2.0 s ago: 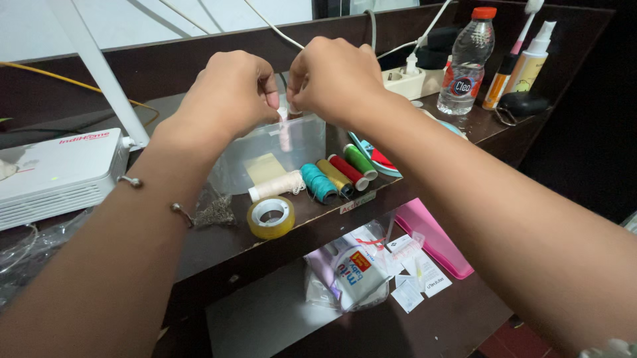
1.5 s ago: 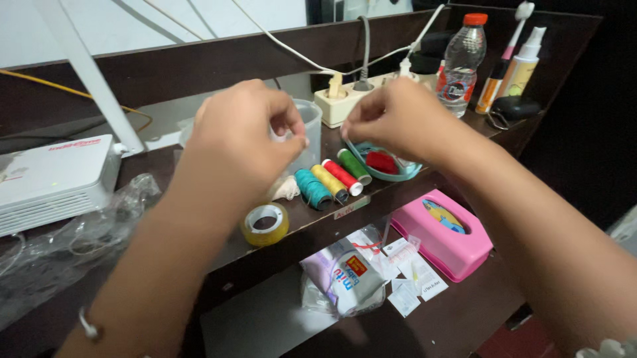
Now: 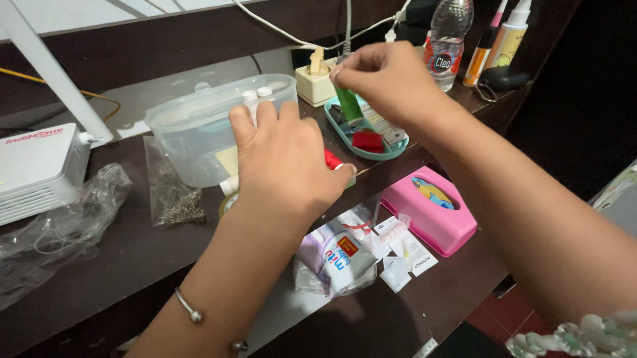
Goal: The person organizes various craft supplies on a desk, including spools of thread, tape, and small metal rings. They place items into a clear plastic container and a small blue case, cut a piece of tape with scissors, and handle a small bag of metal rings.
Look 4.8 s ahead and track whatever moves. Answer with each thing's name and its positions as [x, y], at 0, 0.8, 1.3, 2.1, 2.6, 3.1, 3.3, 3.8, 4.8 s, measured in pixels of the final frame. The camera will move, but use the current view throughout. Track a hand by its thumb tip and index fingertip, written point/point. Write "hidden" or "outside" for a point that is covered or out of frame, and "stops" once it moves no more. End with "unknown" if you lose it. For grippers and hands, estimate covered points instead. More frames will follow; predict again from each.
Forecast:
red thread spool: [334, 162] [202, 89] [225, 113] [226, 117] [230, 114] stops
green thread spool: [347, 99] [230, 85] [239, 110] [237, 113] [246, 109] stops
cream thread spool: [230, 185] [230, 185] [230, 185] [230, 185] [230, 185] [230, 185] [261, 166] [262, 165] [264, 81]
left hand: [350, 174]/[307, 144] [202, 97]/[183, 53] [216, 95]/[203, 84] [203, 102]/[201, 80] [197, 62]/[189, 54] [264, 168]/[251, 165] [261, 166]/[246, 164] [239, 159]/[223, 154] [239, 49]/[252, 101]
right hand: [338, 77]/[339, 80] [241, 79]/[235, 61] [242, 92]/[233, 80] [239, 95]/[231, 70] [299, 66]/[300, 64] [302, 194]/[298, 155] [293, 178]/[300, 142] [282, 174]/[281, 154] [339, 83]/[326, 69]

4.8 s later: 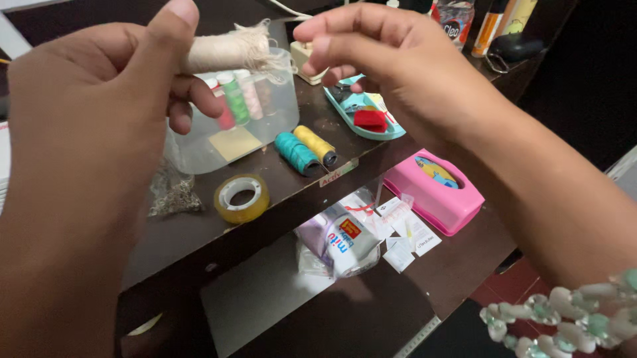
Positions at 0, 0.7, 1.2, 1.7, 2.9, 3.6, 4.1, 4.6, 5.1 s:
cream thread spool: [227, 52] [267, 66] [245, 41] [274, 66] [225, 42] [144, 71] [155, 107] [158, 100] [116, 98]
clear plastic container: [234, 117] [234, 117] [234, 117] [234, 117] [234, 117] [234, 117] [146, 113] [161, 108] [176, 99]
left hand: [184, 12]/[212, 77] [242, 29]/[235, 61] [205, 24]/[230, 59] [243, 44]/[246, 73] [234, 18]/[194, 6] [139, 58]/[118, 27] [141, 86]/[135, 76] [142, 70]/[127, 52] [38, 72]/[14, 53]
right hand: [315, 51]/[300, 34] [331, 57]/[332, 68] [327, 66]/[297, 63] [327, 66]/[315, 64] [258, 62]/[245, 36] [156, 33]/[140, 11] [218, 103]/[207, 72] [225, 92]/[210, 63] [236, 92]/[225, 59]

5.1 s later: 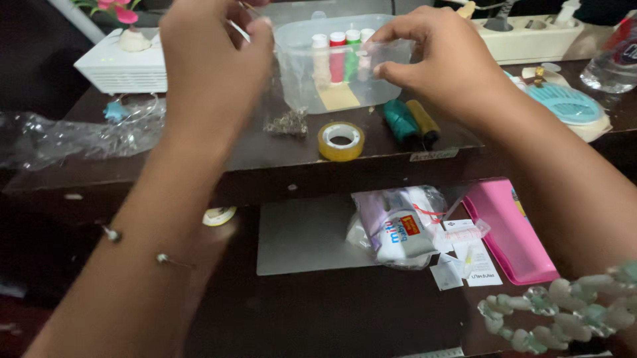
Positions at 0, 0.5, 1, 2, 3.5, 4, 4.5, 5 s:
teal thread spool: [401, 122] [401, 122] [401, 122] [379, 105] [299, 78] stops
clear plastic container: [341, 66] [335, 58] [330, 58] [323, 57] [335, 63] [337, 64] [332, 62] [329, 64]
left hand: [266, 28]/[260, 13] [302, 78]/[287, 34] [296, 80]/[279, 46] [295, 76]/[273, 46] [290, 74]/[272, 51] [290, 79]/[284, 52] [295, 69]/[282, 55] [295, 64]/[285, 56]
right hand: [377, 74]/[378, 46] [378, 69]/[371, 42] [395, 52]/[388, 9] [387, 125]/[406, 103] [306, 61]/[298, 60] [314, 26]/[306, 17] [318, 43]/[312, 36] [319, 40]/[314, 49]

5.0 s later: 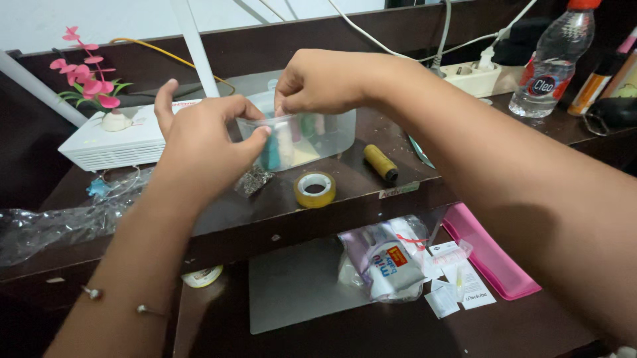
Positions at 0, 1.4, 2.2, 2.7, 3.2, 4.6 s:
red thread spool: [295, 128] [298, 140] [294, 153] stops
green thread spool: [308, 124] [308, 124] [308, 124] [306, 126] [309, 137] [306, 151]
cream thread spool: [285, 140] [279, 158] stops
left hand: [267, 132]/[259, 125] [278, 147]/[275, 125] [277, 164]/[287, 135] [276, 164]/[285, 137] [288, 114]/[278, 136] [293, 125]/[298, 138]
right hand: [288, 110]/[285, 116] [308, 116]/[305, 119] [313, 117]/[295, 109] [316, 110]/[310, 100] [315, 109]/[314, 105] [324, 118]/[328, 109]

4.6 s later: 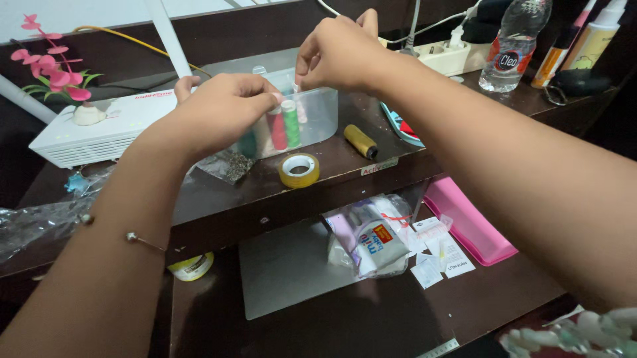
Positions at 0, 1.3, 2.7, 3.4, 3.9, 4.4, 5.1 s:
yellow thread spool: [360, 141] [360, 141] [360, 141] [360, 141] [375, 78] [333, 106] [329, 115]
pale pink thread spool: [300, 105] [302, 119] stops
brown thread spool: hidden [320, 103] [314, 116] stops
left hand: [274, 99]/[280, 114] [275, 76]/[285, 94] [288, 81]/[289, 91] [294, 96]/[302, 103] [299, 93]/[306, 105] [304, 89]/[308, 106] [297, 90]/[299, 107]
right hand: [305, 93]/[308, 84] [310, 75]/[300, 84] [308, 88]/[303, 70] [356, 77]/[365, 68] [377, 80]/[379, 64] [329, 83]/[322, 80] [315, 74]/[304, 86]

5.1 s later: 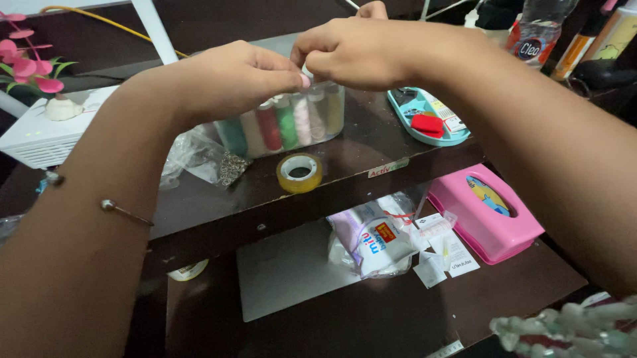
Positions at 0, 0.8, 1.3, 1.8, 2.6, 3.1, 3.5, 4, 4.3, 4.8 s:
yellow thread spool: [333, 109] [336, 138] stops
flat red piece: [428, 123] [428, 123] [445, 122] [471, 111] [464, 120] hidden hidden hidden hidden hidden
small gold thimble: hidden hidden hidden [452, 131] [452, 131] [445, 134] [440, 135] [452, 115] [453, 107] [435, 106]
left hand: [299, 83]/[301, 101] [287, 72]/[305, 85] [251, 25]/[247, 46] [416, 119]/[426, 107] [421, 141]/[401, 132] [420, 136]/[416, 131] [440, 148]/[419, 140] [418, 125]/[406, 104] [410, 122]/[409, 113] [403, 125]/[405, 118]
right hand: [317, 66]/[305, 78] [430, 73]/[423, 77] [455, 133]/[469, 115] [476, 107]/[479, 102] [466, 121]/[474, 115] [447, 139]/[452, 138] [450, 144]/[451, 125] [461, 116]/[463, 109] [459, 105]/[461, 102] [445, 109]/[446, 107]

